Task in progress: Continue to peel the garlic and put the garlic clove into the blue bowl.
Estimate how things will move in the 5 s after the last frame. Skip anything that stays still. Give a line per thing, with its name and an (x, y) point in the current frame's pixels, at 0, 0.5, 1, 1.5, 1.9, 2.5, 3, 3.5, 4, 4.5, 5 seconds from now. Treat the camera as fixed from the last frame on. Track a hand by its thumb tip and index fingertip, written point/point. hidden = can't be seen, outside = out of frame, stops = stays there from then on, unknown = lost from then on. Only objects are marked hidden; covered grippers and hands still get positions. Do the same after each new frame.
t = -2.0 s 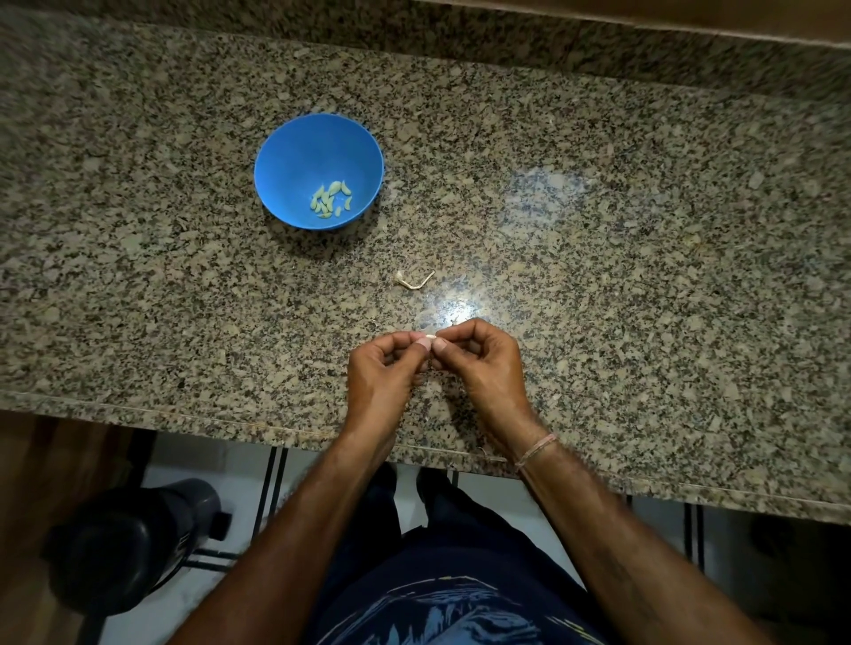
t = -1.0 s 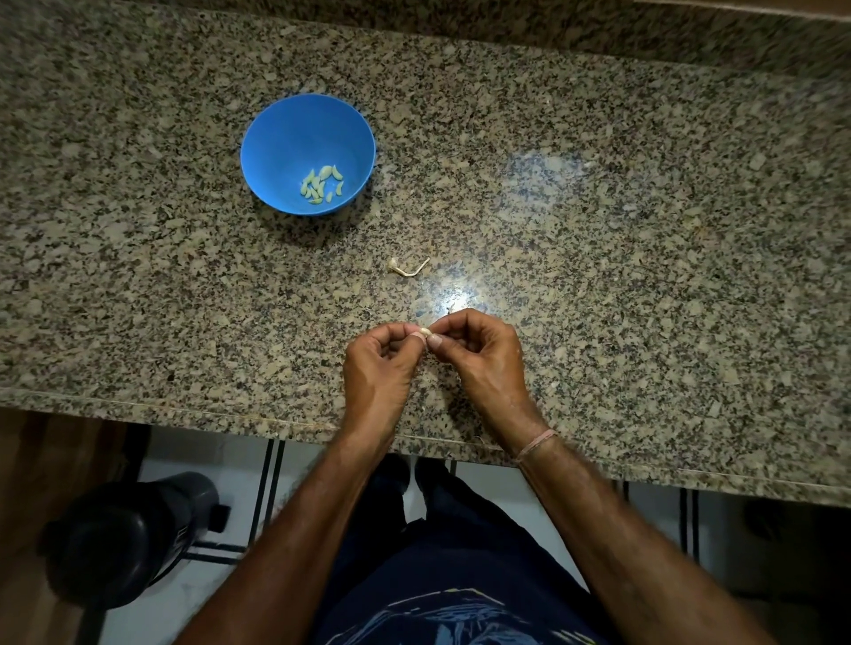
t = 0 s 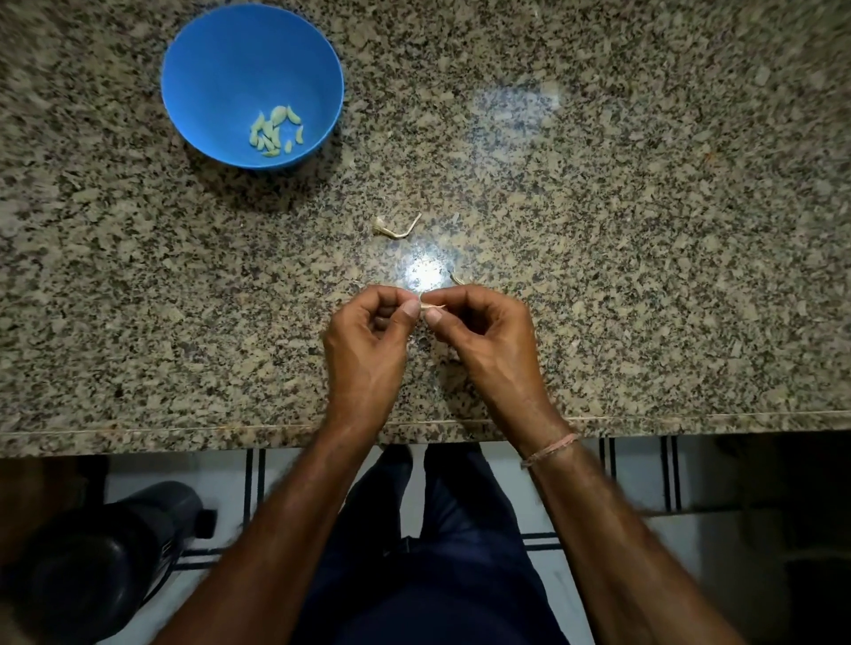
slender garlic clove: (423, 307) (428, 304) (432, 306) (427, 301) (437, 296) (439, 300) (438, 298) (434, 292) (440, 294) stops
left hand: (411, 300)/(414, 301) (418, 291)/(421, 310) (415, 293)/(420, 316) (414, 285)/(420, 318) (419, 281)/(422, 312) (424, 281)/(426, 310) (427, 286)/(424, 311) (422, 285)/(424, 301) (426, 291)/(425, 304) (427, 289)/(428, 300) (430, 284)/(434, 296)
right hand: (432, 312)/(431, 302) (438, 305)/(437, 306) (440, 289)/(441, 332) (435, 287)/(437, 323) (441, 290)/(439, 321) (453, 297)/(445, 315) (450, 292)/(444, 311) (448, 285)/(446, 302) (455, 290)/(455, 307) (456, 292)/(450, 303) (459, 283)/(459, 301)

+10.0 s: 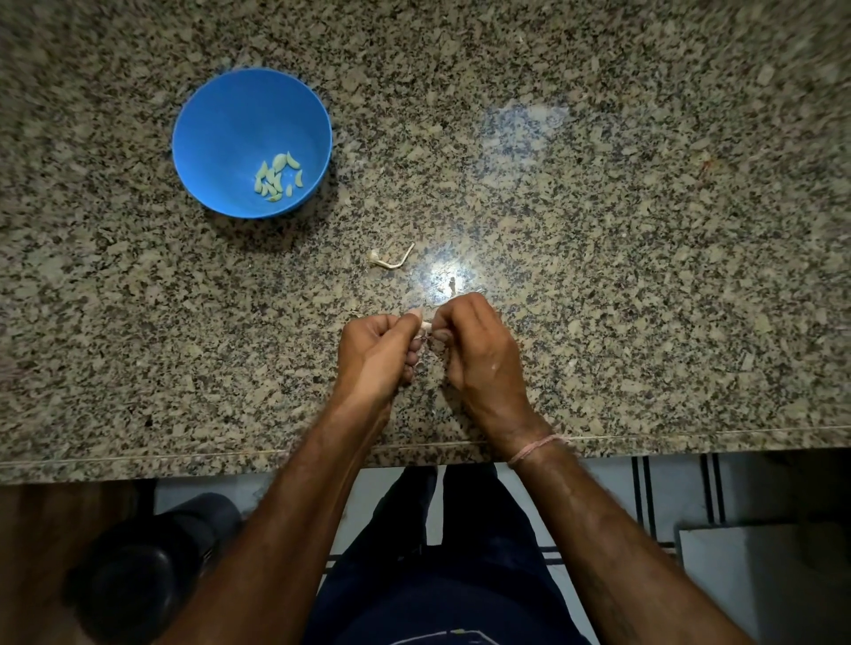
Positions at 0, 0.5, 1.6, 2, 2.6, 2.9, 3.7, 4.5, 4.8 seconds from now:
slender garlic clove: (425, 324) (428, 322) (434, 326) (441, 329) (451, 326) (452, 325) (442, 329) (440, 319) (441, 317)
left hand: (413, 315)/(418, 334) (419, 317)/(425, 332) (421, 321)/(423, 324) (437, 324)/(441, 329) (425, 324)/(423, 338) (425, 314)/(426, 312) (423, 323)/(426, 313) (425, 313)/(420, 314) (416, 319)/(412, 313)

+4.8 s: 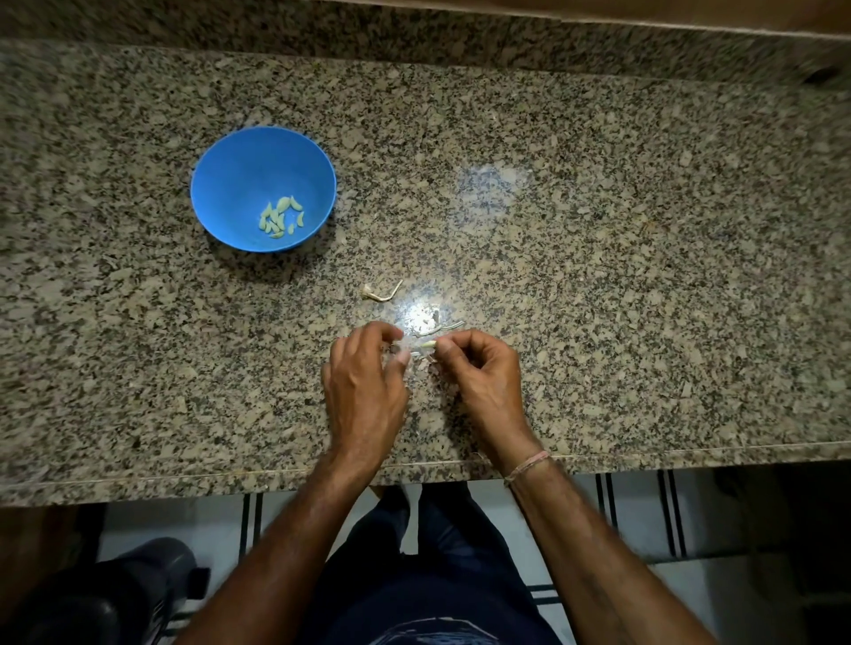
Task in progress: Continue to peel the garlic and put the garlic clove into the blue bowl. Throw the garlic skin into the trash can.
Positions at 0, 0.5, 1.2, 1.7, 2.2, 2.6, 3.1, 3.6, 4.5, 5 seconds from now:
slender garlic clove: (427, 344) (363, 336) (350, 347) stops
papery garlic skins: (431, 328) (431, 328) (431, 328) (434, 352) (464, 357) (475, 351) (316, 425) outside outside outside
left hand: (405, 346)/(402, 341) (361, 341)/(353, 332) (433, 359)/(419, 330) (411, 358)/(408, 360) (405, 371)/(403, 350) (406, 359)/(407, 358) (301, 459)/(305, 462) outside outside outside
right hand: (441, 342)/(438, 347) (436, 353)/(435, 340) (478, 370)/(483, 334) (432, 362)/(426, 339) (463, 353)/(463, 356) (471, 361)/(470, 360) (324, 434)/(324, 435) outside outside (81, 643)/outside

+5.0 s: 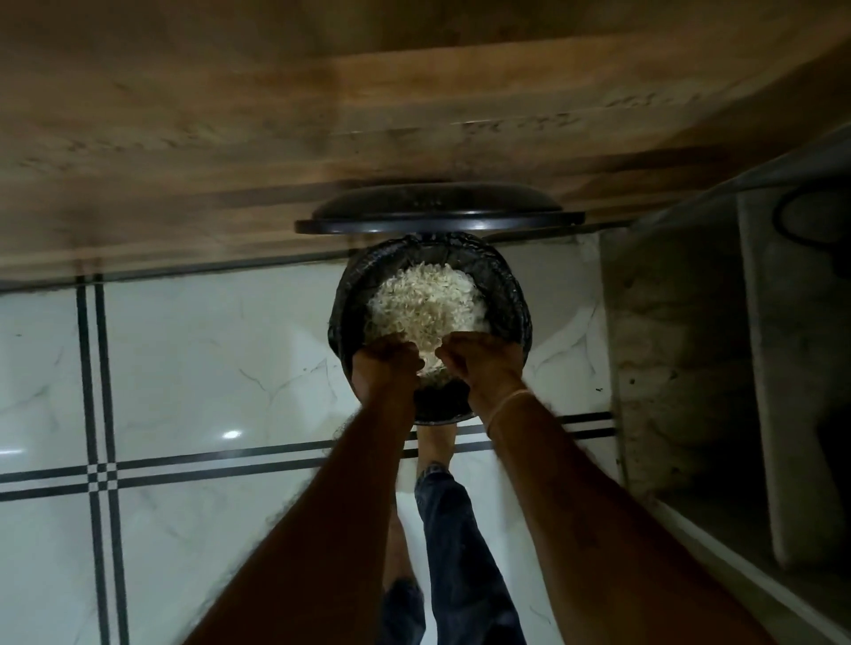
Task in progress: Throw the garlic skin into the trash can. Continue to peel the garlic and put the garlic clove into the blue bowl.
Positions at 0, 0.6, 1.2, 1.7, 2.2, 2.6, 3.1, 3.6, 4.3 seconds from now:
left hand: (415, 350)/(411, 344) (436, 316)/(451, 329) unknown
right hand: (445, 355)/(444, 351) (447, 304)/(434, 318) unknown

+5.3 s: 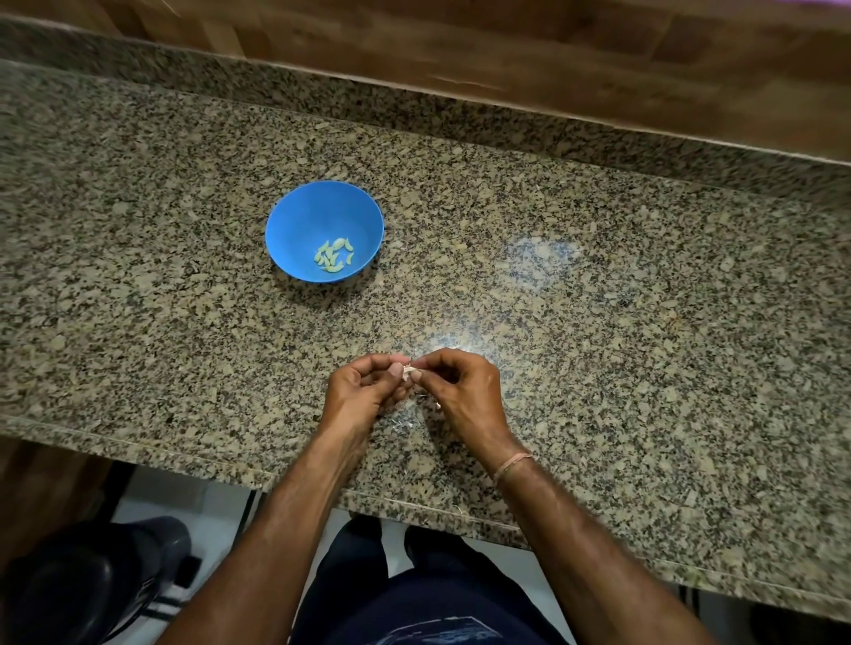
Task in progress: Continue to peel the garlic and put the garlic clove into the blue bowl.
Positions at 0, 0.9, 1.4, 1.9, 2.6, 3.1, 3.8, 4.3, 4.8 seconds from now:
small garlic clove: (414, 375) (437, 389) hidden hidden (401, 410) (397, 401) stops
left hand: (400, 372)/(402, 362) (383, 355)/(382, 340) (386, 405)/(385, 403) (393, 414)/(392, 404) (397, 399)/(395, 412) (396, 389)/(393, 412) (392, 382)/(389, 407) (397, 387)/(390, 399) (396, 386)/(388, 407)
right hand: (415, 374)/(418, 367) (442, 387)/(443, 384) (435, 421)/(436, 428) (419, 426)/(417, 432) (404, 408)/(407, 423) (409, 388)/(412, 411) (407, 384)/(406, 411) (404, 395)/(399, 412) (403, 395)/(399, 414)

